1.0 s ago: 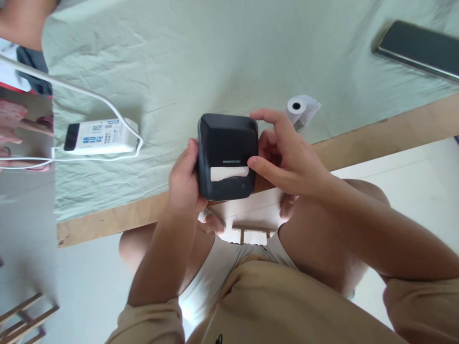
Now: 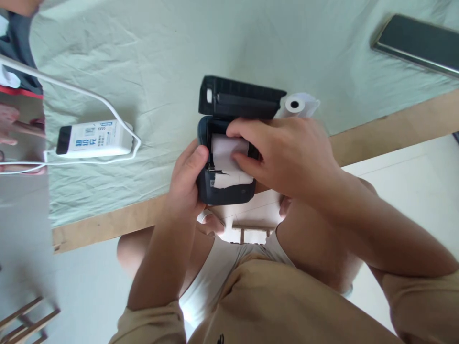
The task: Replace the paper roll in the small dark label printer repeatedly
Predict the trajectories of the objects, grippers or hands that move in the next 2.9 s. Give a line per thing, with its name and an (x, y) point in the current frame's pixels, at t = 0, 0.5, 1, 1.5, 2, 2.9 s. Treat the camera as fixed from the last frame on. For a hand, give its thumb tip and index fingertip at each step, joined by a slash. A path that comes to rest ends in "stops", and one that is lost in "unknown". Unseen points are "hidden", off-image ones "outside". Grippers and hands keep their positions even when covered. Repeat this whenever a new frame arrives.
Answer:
white paper roll with wide black core: (229, 156) (248, 142) (373, 72) (347, 80) stops
white paper roll with narrow core: (293, 107) (293, 107) (293, 107) (293, 107) (289, 116) (235, 142)
right hand: (234, 151)/(234, 144) (261, 144)/(246, 100) (335, 87)/(342, 76) (295, 121)/(287, 84) (280, 132)/(278, 92) (245, 142)/(239, 143)

